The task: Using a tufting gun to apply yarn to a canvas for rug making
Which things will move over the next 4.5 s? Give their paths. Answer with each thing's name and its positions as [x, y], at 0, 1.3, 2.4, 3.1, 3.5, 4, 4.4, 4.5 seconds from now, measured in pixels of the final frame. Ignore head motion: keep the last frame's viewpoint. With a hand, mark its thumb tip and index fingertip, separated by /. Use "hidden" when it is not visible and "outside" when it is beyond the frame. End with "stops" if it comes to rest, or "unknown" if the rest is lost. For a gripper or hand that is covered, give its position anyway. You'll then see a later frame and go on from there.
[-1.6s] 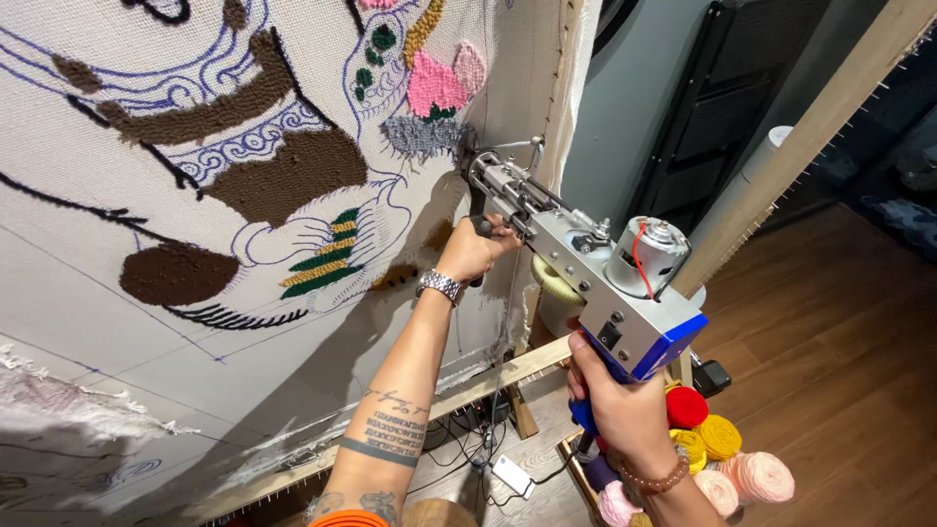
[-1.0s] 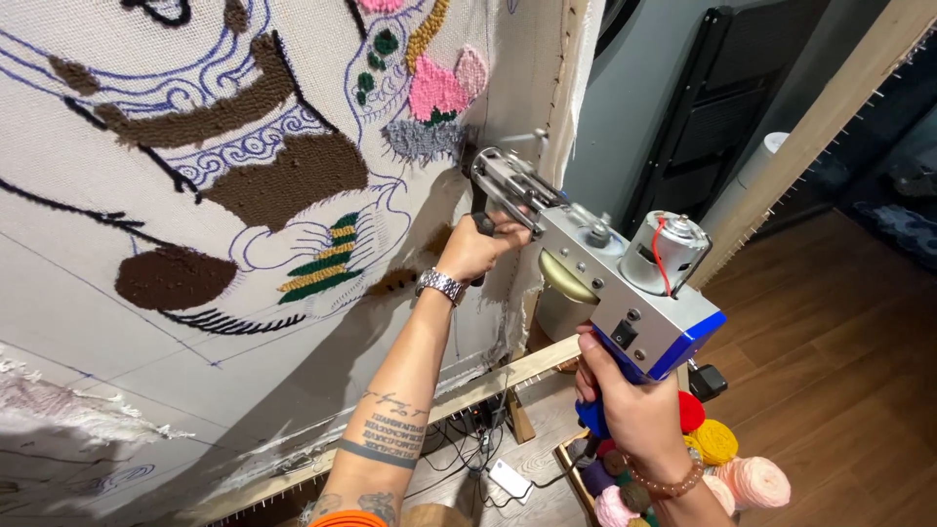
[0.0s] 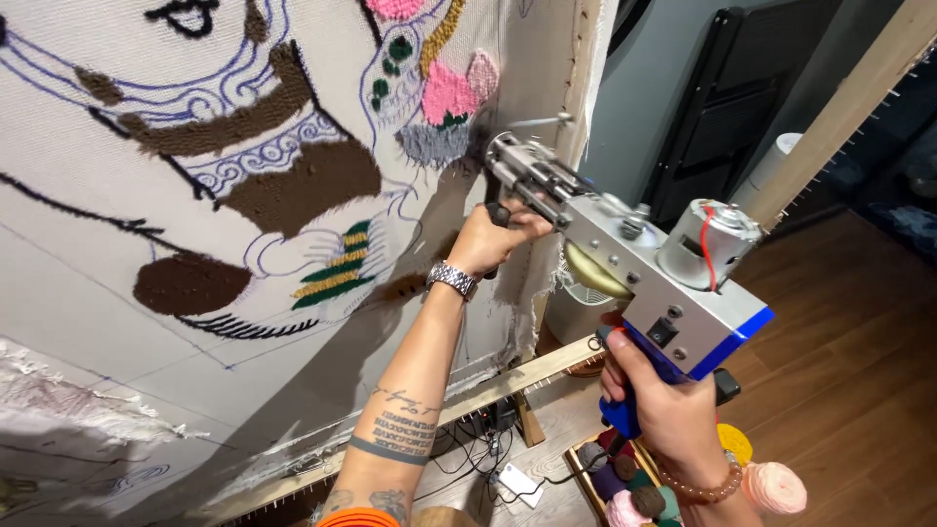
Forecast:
silver and blue tufting gun: [640, 269] [688, 313] [659, 298] [651, 296] [623, 286] [626, 283] [634, 281] [637, 277]
left hand: [547, 225]/[527, 236] [579, 297]/[568, 304] [568, 275]/[555, 277] [562, 272]/[542, 275] [550, 256]/[514, 259] [544, 248]/[544, 250] [550, 246]/[544, 247] [551, 243]/[548, 234]
right hand: [615, 336]/[624, 341] [686, 397]/[688, 393] [651, 373]/[657, 370] [643, 369]/[645, 362] [606, 358]/[614, 354] [608, 351]/[604, 340] [615, 345]/[607, 335] [618, 343]/[609, 333]

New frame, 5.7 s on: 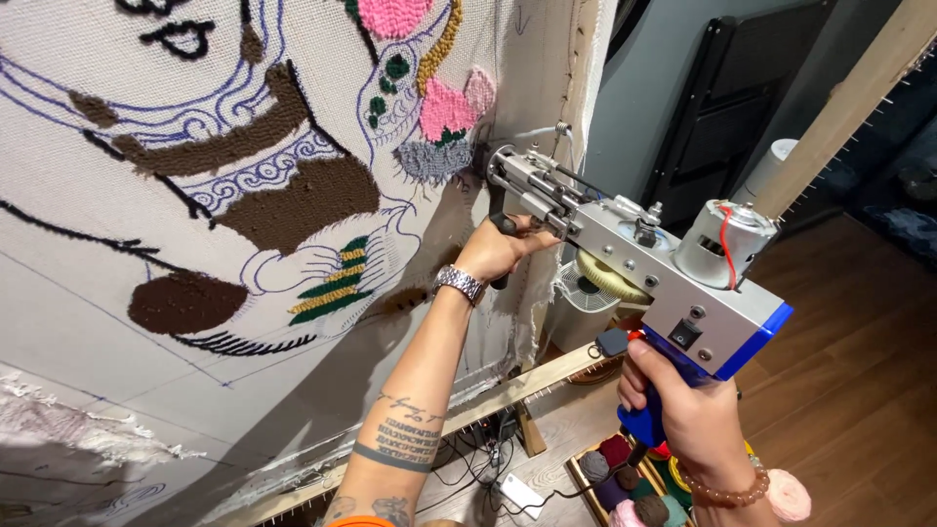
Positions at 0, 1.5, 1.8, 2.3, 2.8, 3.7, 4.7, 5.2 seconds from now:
silver and blue tufting gun: [651, 272] [675, 307] [662, 300] [635, 288] [643, 281] [662, 262] [755, 306] [686, 304]
left hand: [556, 240]/[538, 244] [572, 284]/[571, 295] [570, 281]/[567, 283] [546, 258]/[524, 267] [554, 253]/[555, 254] [563, 236]/[551, 237] [610, 269]/[606, 270] [579, 292]/[574, 299]
right hand: [634, 345]/[641, 357] [671, 389]/[675, 388] [658, 384]/[653, 373] [623, 363]/[610, 351] [630, 352]/[619, 344] [644, 341]/[630, 334] [744, 402]/[748, 403] [685, 393]/[694, 397]

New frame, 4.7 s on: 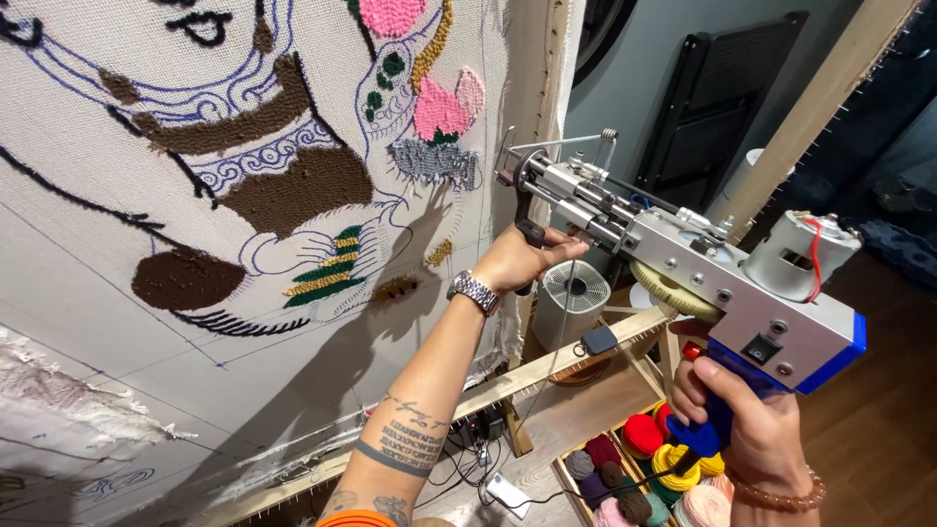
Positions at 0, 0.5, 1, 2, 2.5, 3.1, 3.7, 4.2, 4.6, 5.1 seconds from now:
silver and blue tufting gun: [709, 278] [652, 281] [639, 271] [620, 261] [628, 253] [637, 243] [660, 251] [702, 272] [667, 283] [662, 304]
left hand: [585, 249]/[583, 252] [559, 275]/[554, 282] [551, 268]/[544, 277] [541, 251]/[537, 250] [545, 238]/[539, 238] [547, 229]/[538, 228] [553, 241]/[558, 234] [585, 250]/[584, 252] [569, 269]/[550, 267] [546, 294]/[544, 285]
right hand: [697, 361]/[700, 362] [647, 356]/[656, 360] [631, 343]/[629, 346] [605, 325]/[595, 318] [612, 317]/[600, 312] [619, 310]/[606, 302] [645, 324]/[651, 342] [692, 354]/[691, 359] [662, 359]/[657, 365] [659, 375]/[660, 378]

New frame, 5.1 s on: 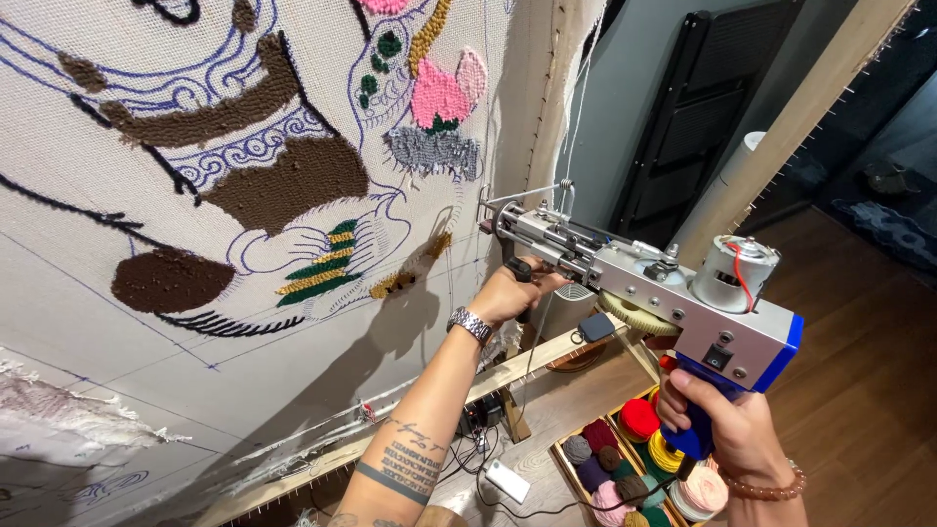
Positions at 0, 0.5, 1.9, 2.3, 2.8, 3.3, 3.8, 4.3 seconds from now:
silver and blue tufting gun: [674, 300] [665, 312] [655, 283] [649, 276] [619, 272] [620, 268] [634, 257] [643, 247]
left hand: [550, 290]/[548, 280] [547, 292]/[530, 300] [562, 269]/[553, 263] [560, 264]/[545, 255] [547, 252]/[548, 239] [543, 246]/[521, 253] [547, 236]/[512, 234] [547, 226]/[549, 227]
right hand: [674, 376]/[674, 379] [669, 387]/[667, 383] [648, 359]/[655, 359] [642, 349]/[650, 353] [614, 340]/[612, 339] [608, 335]/[593, 325] [621, 324]/[605, 316] [625, 316]/[611, 313]

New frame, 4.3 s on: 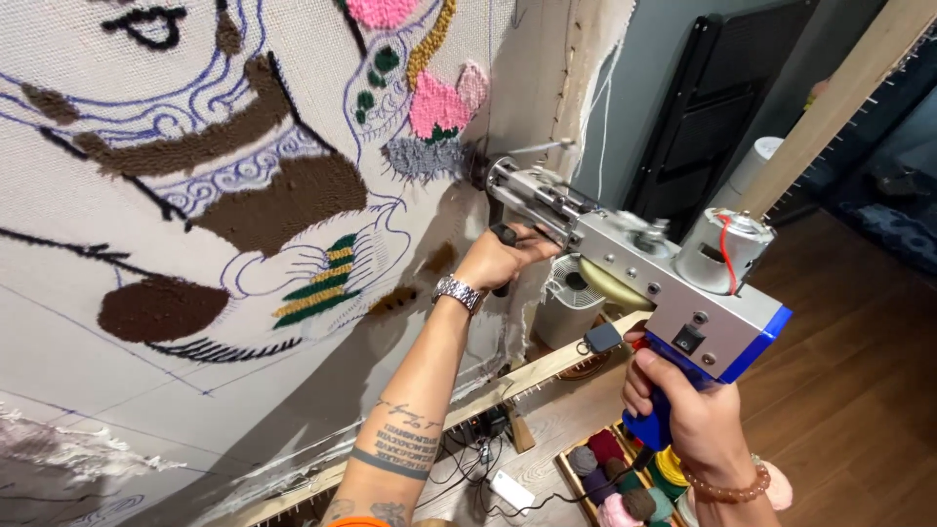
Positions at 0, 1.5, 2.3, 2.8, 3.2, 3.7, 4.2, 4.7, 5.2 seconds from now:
silver and blue tufting gun: [659, 274] [747, 314] [703, 317] [673, 304] [675, 303] [679, 305] [674, 300] [639, 295] [641, 297]
left hand: [554, 247]/[557, 248] [596, 269]/[604, 268] [575, 301]/[558, 313] [570, 291]/[565, 295] [572, 290]/[563, 291] [575, 293]/[568, 294] [573, 287]/[566, 288] [554, 270]/[538, 281] [546, 269]/[543, 276]
right hand: [641, 351]/[625, 346] [744, 404]/[748, 444] [707, 404]/[702, 399] [673, 387]/[678, 395] [673, 384]/[677, 376] [679, 387]/[676, 387] [672, 381]/[678, 378] [635, 372]/[632, 370] [627, 371]/[609, 355]

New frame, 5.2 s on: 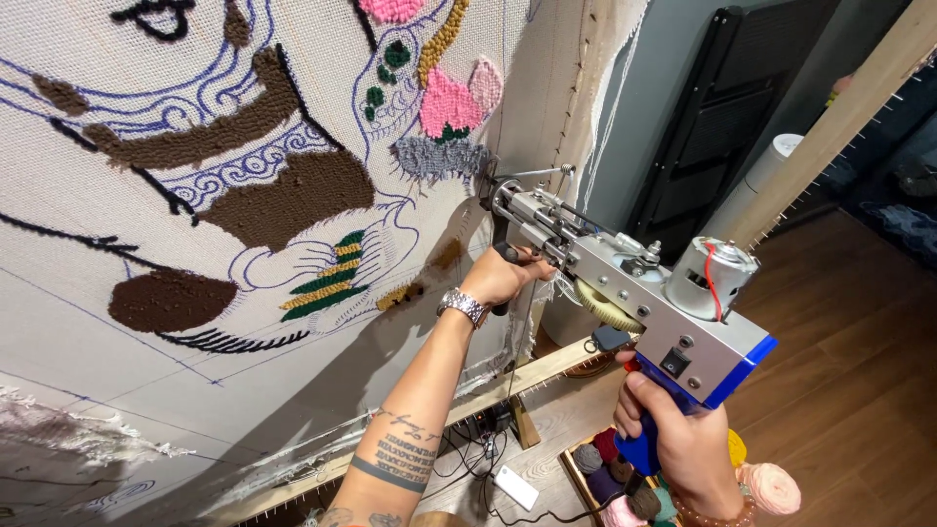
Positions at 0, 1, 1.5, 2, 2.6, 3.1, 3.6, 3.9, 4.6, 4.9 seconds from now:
silver and blue tufting gun: [650, 299] [668, 278] [691, 283] [739, 307] [777, 325] [801, 344] [724, 325] [707, 317] [688, 300] [673, 293]
left hand: [554, 268]/[551, 275] [566, 250]/[566, 243] [555, 266]/[554, 241] [586, 259]/[591, 267] [609, 263]/[610, 254] [620, 295]/[627, 282] [570, 305]/[574, 313] [566, 300]/[568, 300] [571, 293]/[565, 294] [571, 280]/[562, 283]
right hand: [634, 374]/[617, 357] [654, 356]/[635, 348] [680, 370]/[686, 377] [738, 402]/[734, 388] [774, 423]/[766, 457] [801, 447]/[757, 409] [725, 418]/[717, 404] [708, 407]/[700, 373] [687, 383]/[675, 374] [663, 378]/[669, 379]

